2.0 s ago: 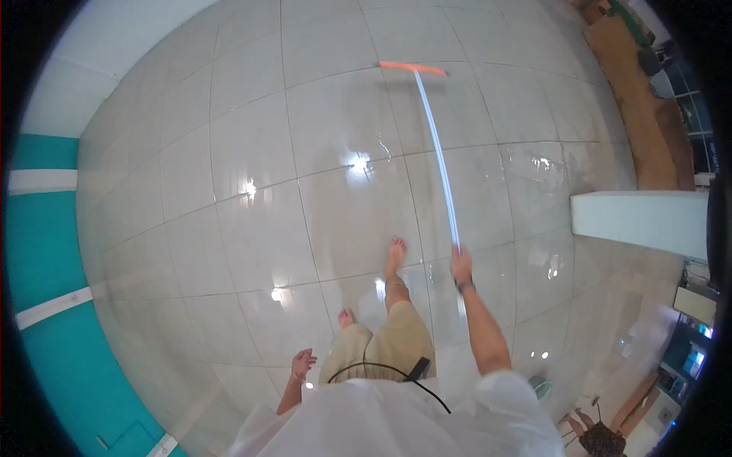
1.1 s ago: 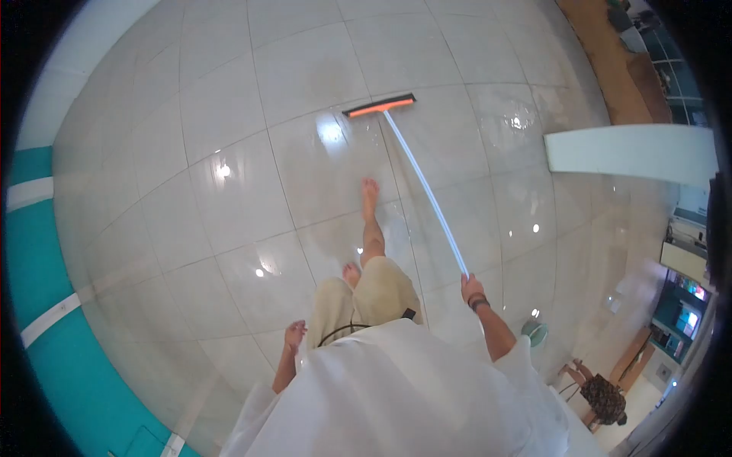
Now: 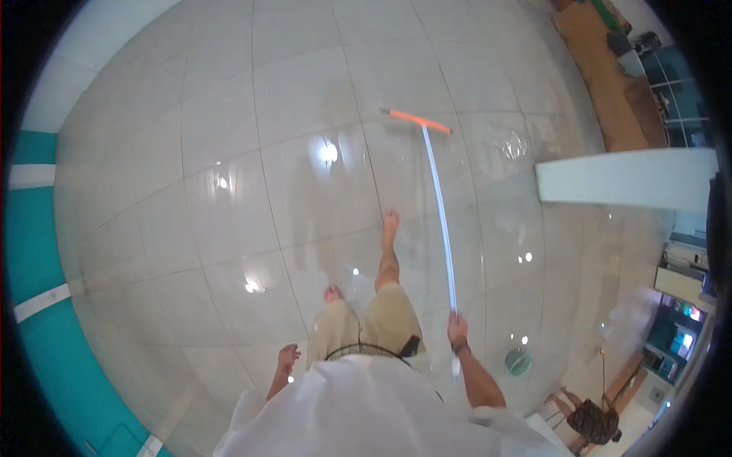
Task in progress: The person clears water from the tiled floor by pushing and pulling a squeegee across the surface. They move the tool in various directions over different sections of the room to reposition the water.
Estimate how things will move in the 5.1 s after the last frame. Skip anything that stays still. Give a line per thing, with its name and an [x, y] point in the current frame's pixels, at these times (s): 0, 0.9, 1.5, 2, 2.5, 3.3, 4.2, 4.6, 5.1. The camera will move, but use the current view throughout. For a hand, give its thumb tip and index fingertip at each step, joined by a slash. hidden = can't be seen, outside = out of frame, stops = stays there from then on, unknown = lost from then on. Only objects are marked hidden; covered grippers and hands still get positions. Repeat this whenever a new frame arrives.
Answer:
orange floor squeegee with long pale blue handle: [440, 206] [450, 169] [452, 380] [480, 339] [485, 101] [493, 323] [537, 280] [553, 213] [518, 360]
left hand: [296, 344]/[299, 345] [335, 329]/[335, 331] [323, 355]/[322, 354] [347, 364]/[345, 361] [385, 348]/[382, 349] [363, 375]/[361, 374] [397, 401]/[394, 400] [421, 405]/[418, 404] [400, 403]/[400, 400]
right hand: [453, 309]/[451, 316] [482, 236]/[484, 244] [456, 453]/outside [477, 427]/[474, 433] [502, 140]/[503, 146] [499, 393]/[499, 396] [531, 341]/[527, 343] [560, 253]/[558, 258] [512, 409]/[509, 411]

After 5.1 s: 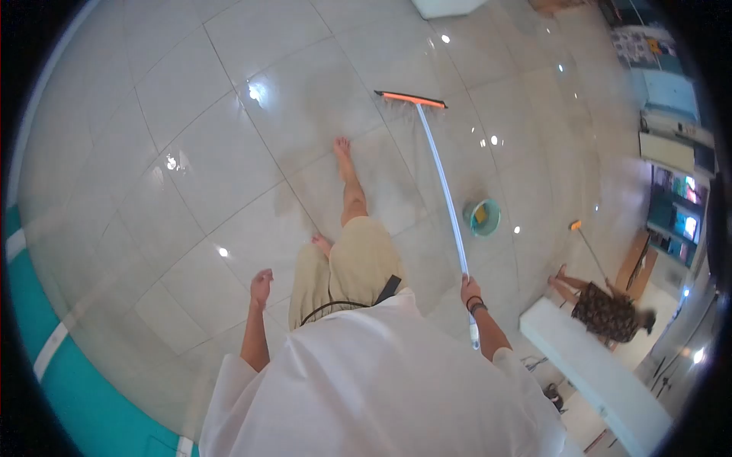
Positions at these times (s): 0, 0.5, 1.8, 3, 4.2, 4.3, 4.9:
orange floor squeegee with long pale blue handle: [445, 186] [436, 296] [288, 200] [362, 356] [271, 256] [263, 257] [262, 223]
left hand: [268, 273]/[272, 271] [277, 329]/[278, 326] [278, 397]/[280, 393] [266, 405]/[268, 402] [279, 384]/[282, 381] [278, 378]/[281, 375] [216, 352]/[220, 350]
right hand: [465, 270]/[466, 276] [442, 373]/[443, 375] [325, 243]/[334, 245] [391, 411]/[397, 409] [314, 293]/[324, 297] [304, 294]/[314, 299] [310, 291]/[320, 298]

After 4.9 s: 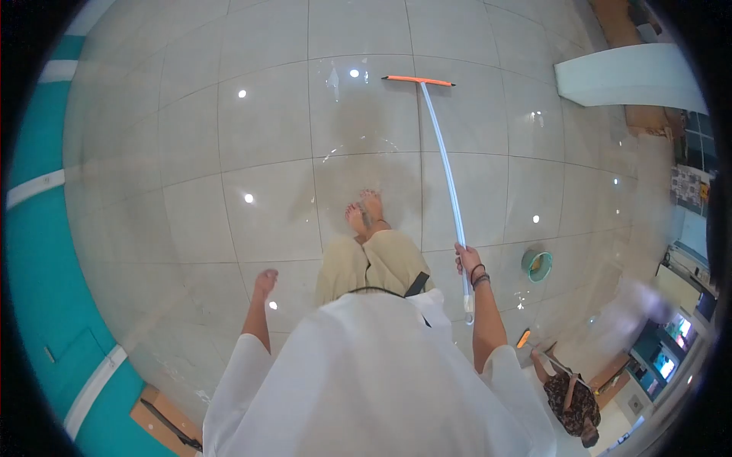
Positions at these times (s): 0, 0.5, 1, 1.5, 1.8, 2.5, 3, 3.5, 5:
orange floor squeegee with long pale blue handle: [446, 163] [463, 149] [443, 135] [428, 124] [382, 48] [391, 218] [401, 301] [424, 123] [417, 341]
left hand: [275, 269]/[278, 270] [324, 258]/[324, 258] [302, 299]/[304, 300] [315, 222]/[320, 218] [371, 152]/[381, 149] [277, 335]/[278, 334] [284, 328]/[285, 326] [427, 226]/[433, 224] [419, 456]/[425, 454]
right hand: [457, 240]/[459, 250] [481, 223]/[482, 231] [451, 176]/[451, 185] [431, 159]/[431, 170] [383, 74]/[386, 85] [401, 287]/[404, 295] [403, 384]/[403, 387] [431, 168]/[430, 178] [411, 380]/[418, 376]

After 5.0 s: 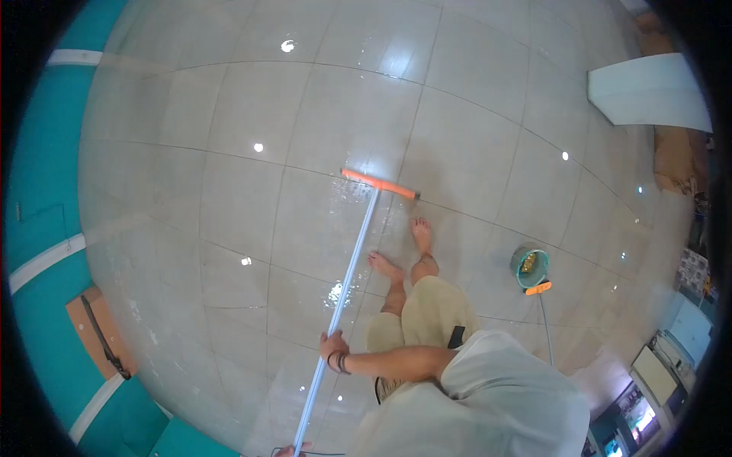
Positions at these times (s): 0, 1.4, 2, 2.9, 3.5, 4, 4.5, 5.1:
orange floor squeegee with long pale blue handle: [349, 274] [412, 246] [542, 161] [368, 283] [406, 50] [311, 217] [283, 305] [320, 174]
left hand: [290, 449]/[302, 450] [365, 426]/[371, 422] [514, 277]/[514, 271] outside/[337, 454] [401, 148]/[409, 136] [260, 378]/[270, 362] [259, 456]/[265, 455] [291, 353]/[300, 342]
right hand: [323, 329]/[335, 332] [393, 302]/[402, 303] [516, 179]/[515, 187] [349, 349]/[358, 348] [402, 66]/[409, 76] [303, 254]/[314, 258] [267, 353]/[279, 354] [317, 219]/[331, 221]

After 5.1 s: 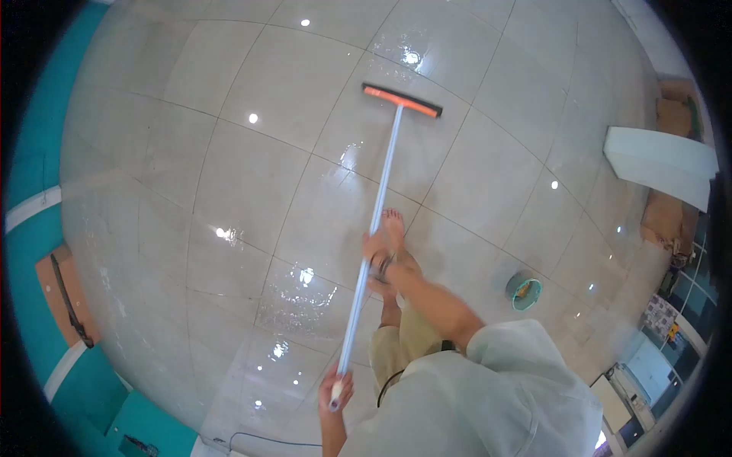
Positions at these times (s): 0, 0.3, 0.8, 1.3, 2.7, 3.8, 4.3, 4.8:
orange floor squeegee with long pale blue handle: [383, 185] [343, 274] [395, 143] [347, 266] [359, 190] [429, 112] [434, 185] [346, 294]
left hand: [338, 376]/[343, 363] outside/[299, 455] [360, 334]/[367, 317] [305, 455]/[301, 441] [311, 334]/[318, 342] [370, 254]/[382, 252] [237, 312]/[239, 309] [214, 288]/[217, 288]
right hand: [365, 230]/[376, 234] [319, 334]/[329, 337] [380, 183]/[390, 188] [323, 329]/[333, 330] [337, 249]/[347, 250] [408, 154]/[404, 168] [422, 254]/[421, 263] [322, 389]/[326, 394]

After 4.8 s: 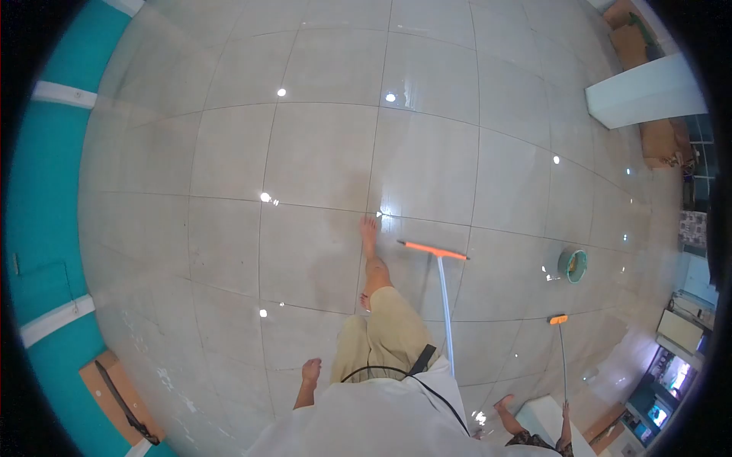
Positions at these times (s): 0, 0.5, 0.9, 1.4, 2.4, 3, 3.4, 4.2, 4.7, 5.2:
orange floor squeegee with long pale blue handle: [447, 320] [402, 68] outside [381, 36] [359, 182] [328, 16] [324, 113] [326, 138] [367, 176] outside
left hand: [318, 359]/[319, 358] [303, 227]/[304, 228] [255, 255]/[256, 259] [253, 119]/[254, 116] [332, 265]/[329, 263] [327, 55]/[331, 52] [315, 180]/[318, 179] [319, 204]/[322, 204] [351, 255]/[354, 254] [382, 16]/[391, 7]
right hand: [454, 405]/[456, 409] [413, 115]/[414, 123] [383, 13]/[384, 15] [385, 77]/[387, 93] [296, 316]/[297, 327] [322, 55]/[318, 54] [302, 240]/[293, 234] [309, 274]/[308, 262] [334, 372]/[333, 355] [393, 14]/[389, 11]

